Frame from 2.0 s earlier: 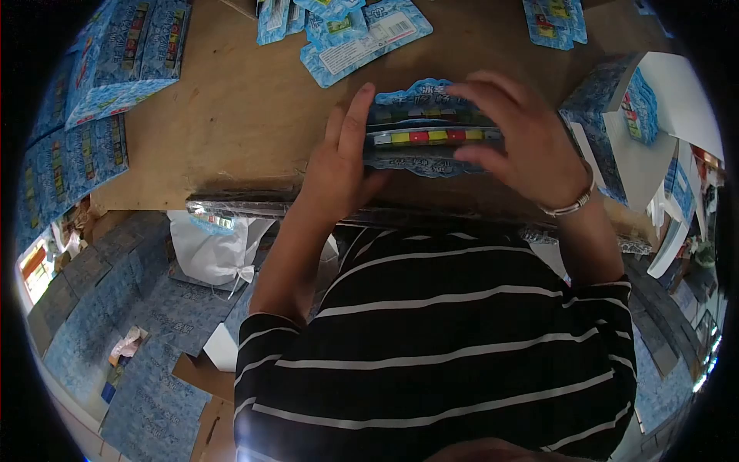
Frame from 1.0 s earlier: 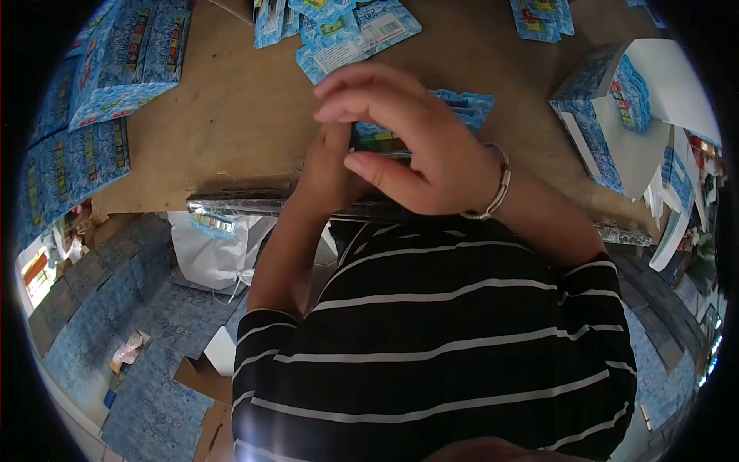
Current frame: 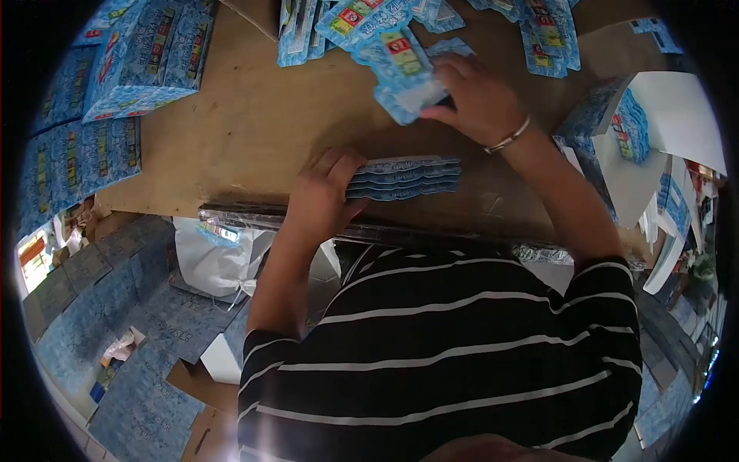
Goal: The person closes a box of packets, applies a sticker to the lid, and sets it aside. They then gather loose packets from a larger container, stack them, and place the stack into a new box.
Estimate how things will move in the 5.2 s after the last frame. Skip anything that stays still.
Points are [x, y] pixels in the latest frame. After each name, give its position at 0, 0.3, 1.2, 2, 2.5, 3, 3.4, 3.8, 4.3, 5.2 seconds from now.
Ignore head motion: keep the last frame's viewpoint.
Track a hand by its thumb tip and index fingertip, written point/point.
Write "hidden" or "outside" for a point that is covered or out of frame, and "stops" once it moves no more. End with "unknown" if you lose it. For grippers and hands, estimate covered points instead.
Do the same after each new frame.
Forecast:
stack of blue packets: [404, 178] [438, 168] [368, 166] [393, 131] [417, 129] [521, 66] [621, 156] [619, 148] [620, 153] [625, 149]
blue scalloped packet: [448, 53] [500, 65] [504, 116] [504, 116] [504, 116] [504, 116] [504, 116] [504, 116] [504, 116] [493, 108]
left hand: [364, 198]/[365, 162] [393, 187]/[401, 153] [336, 194]/[324, 167] [370, 162]/[358, 104] [394, 162]/[389, 120] [536, 115]/[545, 47] [624, 158]/[637, 149] [619, 145]/[639, 142] [623, 150]/[653, 147] [544, 145]/[541, 125]
right hand: [427, 108]/[431, 66] [439, 115]/[467, 65] [389, 103]/[359, 86] [409, 159]/[410, 84] [415, 158]/[418, 101] [596, 224]/[624, 199] [599, 239]/[619, 224] [592, 238]/[610, 221] [592, 239]/[610, 219] [367, 272]/[377, 177]

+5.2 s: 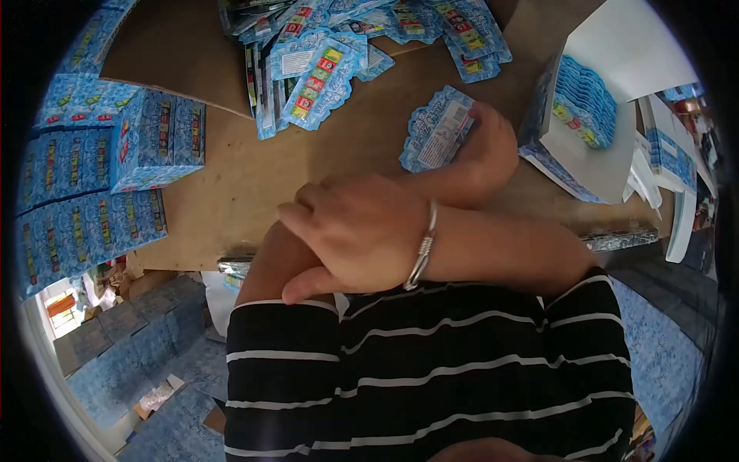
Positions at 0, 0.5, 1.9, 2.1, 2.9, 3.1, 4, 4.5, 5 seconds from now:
stack of blue packets: hidden hidden [434, 160] [421, 160] [395, 169] [409, 188] [344, 184] [350, 184] [371, 192]
left hand: [492, 146]/[487, 129] [420, 146]/[390, 111] [400, 178]/[394, 174] [372, 186]/[363, 182] [371, 156]/[352, 108] [370, 184]/[383, 149] [317, 223]/[308, 200] [332, 195]/[307, 159] [337, 213]/[330, 168]
right hand: [309, 283]/[312, 214] [460, 45]/[492, 33] [476, 168]/[480, 163] [475, 165]/[481, 162] [443, 198]/[446, 186] [460, 203]/[453, 183] [322, 87]/[329, 101] [354, 167]/[347, 162] [390, 51]/[405, 35]

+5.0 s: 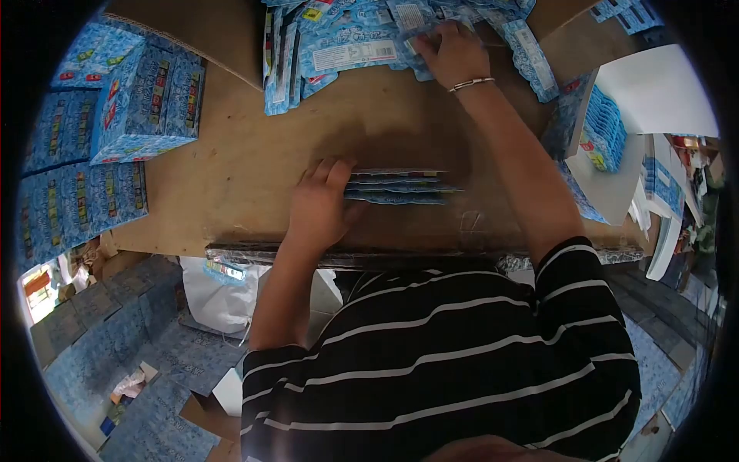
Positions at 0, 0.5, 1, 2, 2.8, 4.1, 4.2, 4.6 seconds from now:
stack of blue packets: [395, 187] [405, 179] [417, 185] [438, 191] [656, 203] [599, 180] stops
left hand: [354, 205]/[355, 156] [370, 193]/[370, 155] [396, 188]/[373, 136] [407, 228]/[397, 167] [636, 209]/[659, 186] [584, 173]/[618, 159] [585, 173]/[616, 163] [587, 167]/[592, 159]
right hand: [428, 43]/[445, 30] [468, 108]/[504, 84] [422, 164]/[410, 134] [461, 208]/[474, 165] [581, 236]/[604, 215] [574, 240]/[596, 217] stops

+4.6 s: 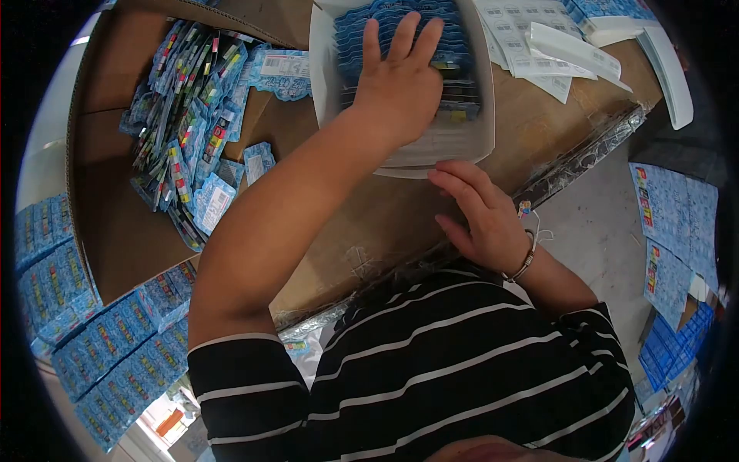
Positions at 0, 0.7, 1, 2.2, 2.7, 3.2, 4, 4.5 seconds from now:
stack of blue packets: [453, 98] [456, 100] [459, 102] [455, 95] [461, 96] [382, 92] [386, 119] [386, 119]
blue scalloped packet: [259, 161] [259, 161] [259, 161] [259, 161] [259, 161] [259, 161] [290, 177] [287, 239]
left hand: [420, 104]/[418, 88] [419, 93]/[445, 51] [433, 83]/[456, 43] [424, 101]/[433, 74] [428, 107]/[428, 93] [447, 107]/[463, 53] [291, 223]/[257, 206] [265, 273]/[254, 261]
right hand: [446, 217]/[434, 177] [446, 217]/[433, 177] [444, 219]/[429, 179] [439, 212]/[431, 172] [441, 211]/[432, 173] [436, 213]/[425, 174] [270, 97]/[273, 54] [256, 220]/[267, 208]

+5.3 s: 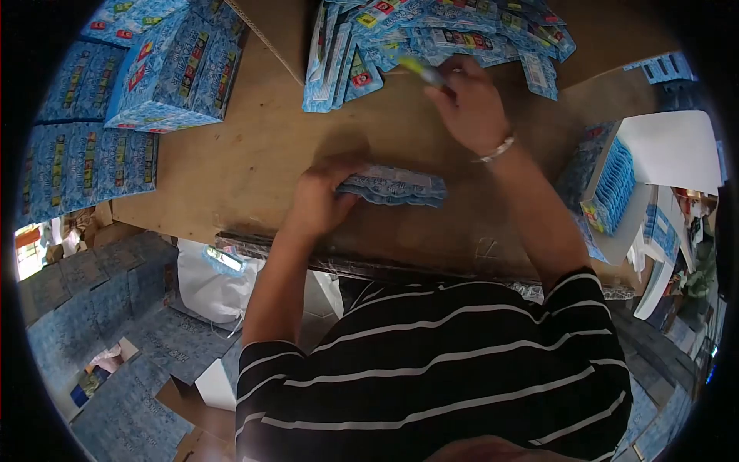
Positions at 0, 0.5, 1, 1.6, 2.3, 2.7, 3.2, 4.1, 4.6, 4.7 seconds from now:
stack of blue packets: [393, 186] [412, 184] [412, 185] [419, 165] [424, 183] [424, 182] [441, 184] [497, 220] stops
left hand: [353, 198]/[363, 160] [378, 188]/[376, 129] [369, 196]/[385, 174] [374, 167]/[365, 125] [401, 198]/[397, 158] [407, 185]/[387, 133] [421, 196]/[406, 141] [482, 241]/[504, 193] [485, 225]/[501, 200] [491, 231]/[506, 206]
right hand: [426, 100]/[423, 76] [477, 155]/[474, 140] [466, 118]/[457, 102] [476, 174]/[468, 165] [502, 71]/[515, 49] [451, 133]/[451, 125] [473, 225]/[488, 146] [503, 232]/[519, 204] [560, 271]/[591, 234] [572, 273]/[601, 242]

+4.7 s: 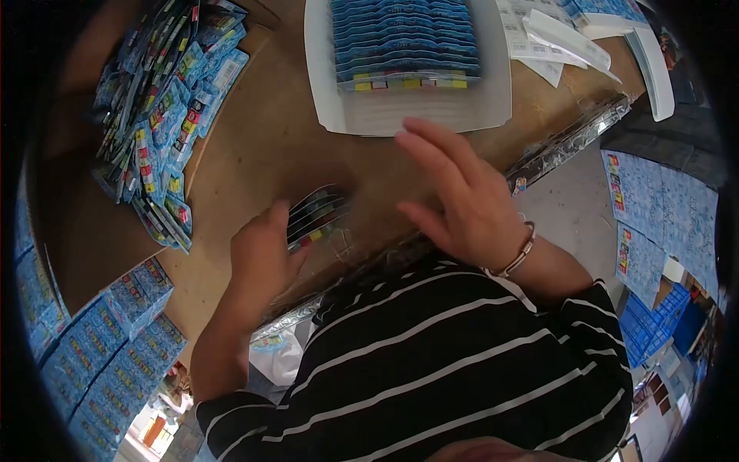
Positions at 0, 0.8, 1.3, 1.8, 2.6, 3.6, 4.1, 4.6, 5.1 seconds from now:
white and blue display box: [406, 60] [406, 60] [406, 60] [406, 60] [383, 108] [297, 139] [300, 142] [303, 141] [306, 139]
stack of blue packets: [315, 216] [445, 97] [460, 106] [467, 109] [382, 150] [278, 222] stops
left hand: [300, 246]/[285, 218] [407, 130]/[432, 67] [421, 116]/[429, 85] [438, 102]/[450, 84] [275, 100]/[329, 80] [271, 151]/[216, 115] [282, 145]/[223, 113] [297, 148]/[244, 120] [400, 168]/[402, 173]
right hand: [411, 213]/[398, 144] [445, 201]/[433, 148] [442, 200]/[428, 149] [473, 197]/[468, 171] [490, 83]/[446, 64] [339, 129]/[330, 77] [352, 144]/[331, 78] [342, 137]/[330, 86] [380, 105]/[331, 76]

